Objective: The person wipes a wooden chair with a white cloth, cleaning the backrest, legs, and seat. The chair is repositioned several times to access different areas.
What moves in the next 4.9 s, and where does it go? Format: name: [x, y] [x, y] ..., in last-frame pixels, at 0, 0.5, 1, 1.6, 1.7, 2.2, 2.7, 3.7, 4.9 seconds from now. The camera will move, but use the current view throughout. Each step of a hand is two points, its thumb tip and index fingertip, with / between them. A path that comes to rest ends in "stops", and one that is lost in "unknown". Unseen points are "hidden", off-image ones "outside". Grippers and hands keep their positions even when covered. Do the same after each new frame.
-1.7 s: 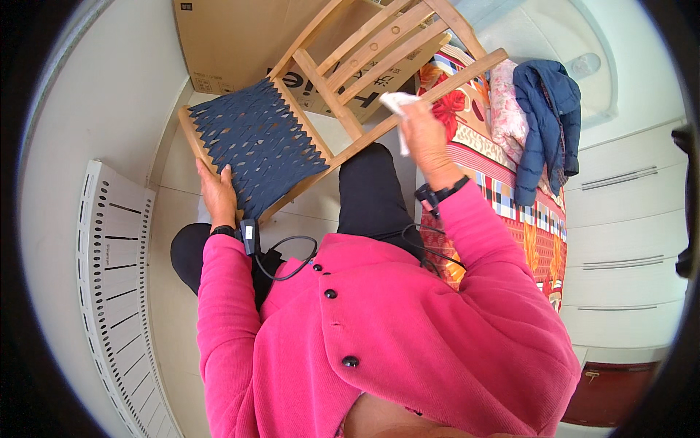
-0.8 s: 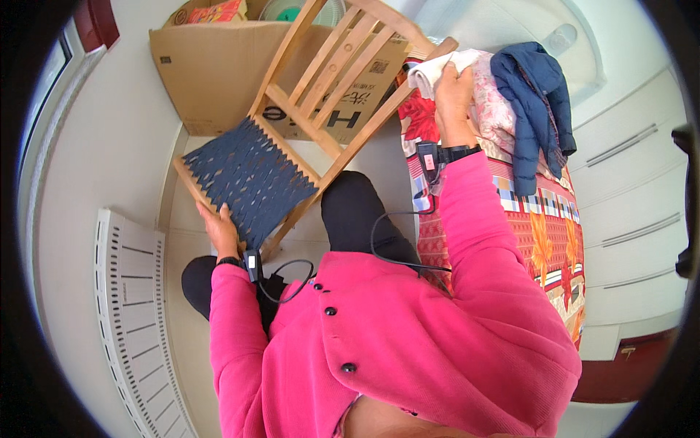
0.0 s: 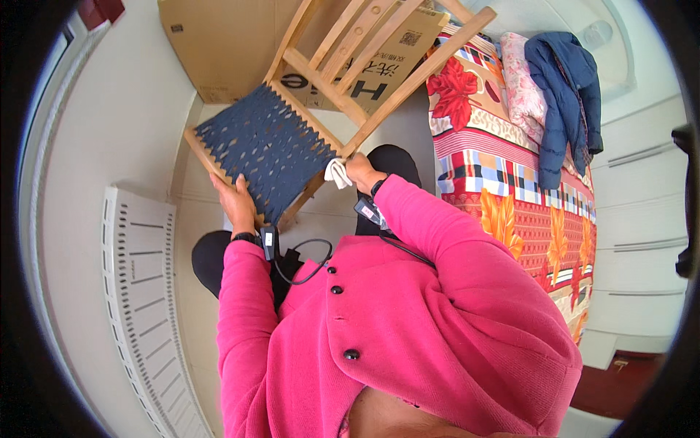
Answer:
white cloth: [338, 172] [423, 80] [406, 95] [347, 185] [360, 183] [412, 60] [398, 75] [376, 102] [435, 33]
right hand: [342, 161]/[337, 164] [444, 62]/[446, 60] [422, 71]/[432, 68] [342, 165]/[344, 156] [351, 163]/[344, 150] [423, 59]/[419, 52] [413, 83]/[405, 70] [391, 108]/[383, 99] [450, 37]/[442, 27]

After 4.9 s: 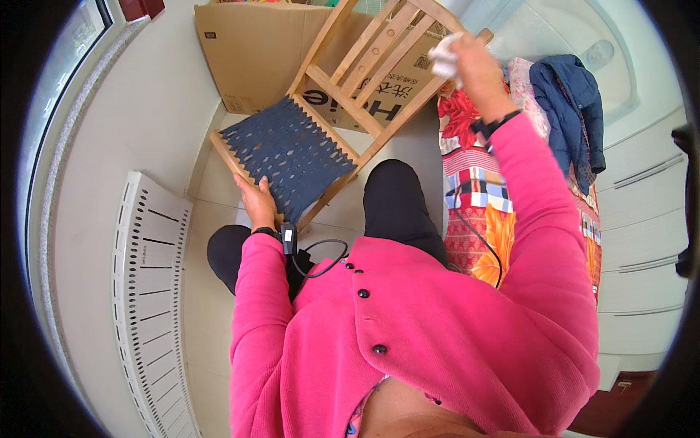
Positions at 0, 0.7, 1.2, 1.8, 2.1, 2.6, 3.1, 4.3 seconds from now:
white cloth: [444, 56] [356, 174] [437, 34] [416, 29] [406, 52] [355, 122] [351, 89] [375, 137]
right hand: [456, 59]/[450, 51] [367, 174]/[363, 171] [441, 37]/[441, 23] [424, 36]/[419, 21] [411, 49]/[406, 44] [354, 125]/[354, 120] [358, 86]/[348, 80] [383, 133]/[381, 131]

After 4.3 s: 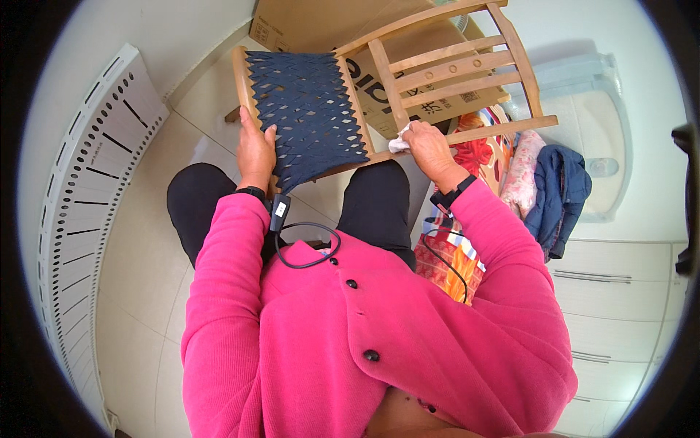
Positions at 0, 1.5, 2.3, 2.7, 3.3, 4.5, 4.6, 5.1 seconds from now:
white cloth: [400, 141] [424, 172] [366, 152] [352, 166] [343, 169] [388, 159] [397, 145] [527, 29]
wooden chair with blue woven seat: [359, 103] [358, 103] [388, 115] [388, 115] [388, 115] [359, 102] stops
left hand: [271, 128]/[241, 108] [271, 125]/[241, 105] [348, 150]/[337, 118] [336, 143]/[337, 148] [334, 148]/[342, 150] [260, 119]/[234, 97] [260, 118]/[238, 94] [277, 129]/[259, 97]
right hand: [410, 142]/[408, 138] [426, 163]/[421, 153] [387, 136]/[370, 126] [376, 147]/[353, 146] [354, 158]/[338, 151] [393, 153]/[396, 141] [402, 137]/[407, 122] [533, 28]/[536, 19]

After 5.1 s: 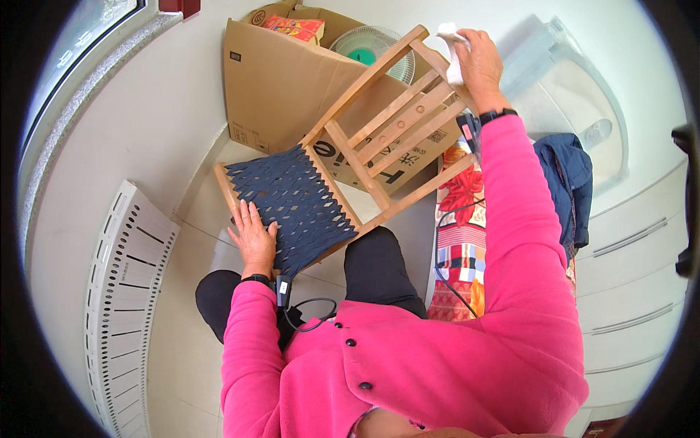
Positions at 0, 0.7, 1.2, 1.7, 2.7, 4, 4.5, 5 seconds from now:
white cloth: [452, 49] [449, 93] [480, 137] [414, 64] [400, 107] [399, 135] [429, 112] [376, 164]
right hand: [456, 45]/[455, 34] [451, 86]/[446, 79] [487, 135]/[485, 125] [420, 58]/[415, 53] [404, 97]/[404, 96] [407, 122]/[402, 114] [430, 100]/[429, 95] [377, 145]/[376, 137]

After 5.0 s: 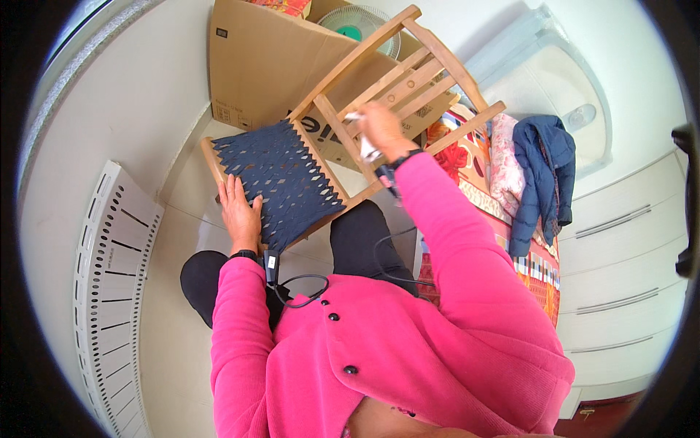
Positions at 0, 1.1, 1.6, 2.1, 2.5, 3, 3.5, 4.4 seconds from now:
white cloth: [363, 136] [371, 110] [352, 93] [338, 80] [328, 71] [298, 105] [302, 103] [360, 140]
left hand: [256, 198]/[236, 178] [259, 201]/[239, 179] [266, 193]/[244, 174] [268, 192]/[245, 173] [267, 195]/[244, 174] [267, 195]/[245, 174] [271, 190]/[248, 171] [264, 195]/[243, 175]
right hand: [364, 117]/[363, 110] [374, 101]/[374, 97] [410, 15]/[412, 11] unknown

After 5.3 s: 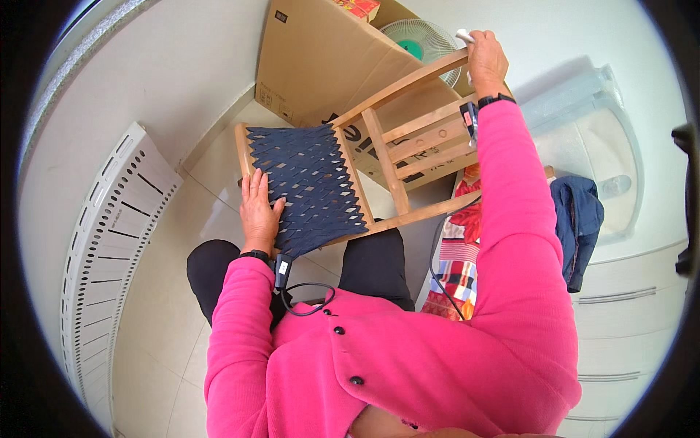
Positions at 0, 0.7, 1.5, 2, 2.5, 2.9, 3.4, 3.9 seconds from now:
white cloth: [465, 42] [389, 79] [354, 132] [431, 75] [346, 117] [336, 164] [363, 108] [365, 153]
right hand: [474, 41]/[471, 38] [397, 78]/[395, 74] [361, 112]/[362, 115] [438, 57]/[437, 54] [350, 104]/[351, 105] [335, 151]/[335, 151] [371, 102]/[366, 101] [372, 153]/[373, 152]

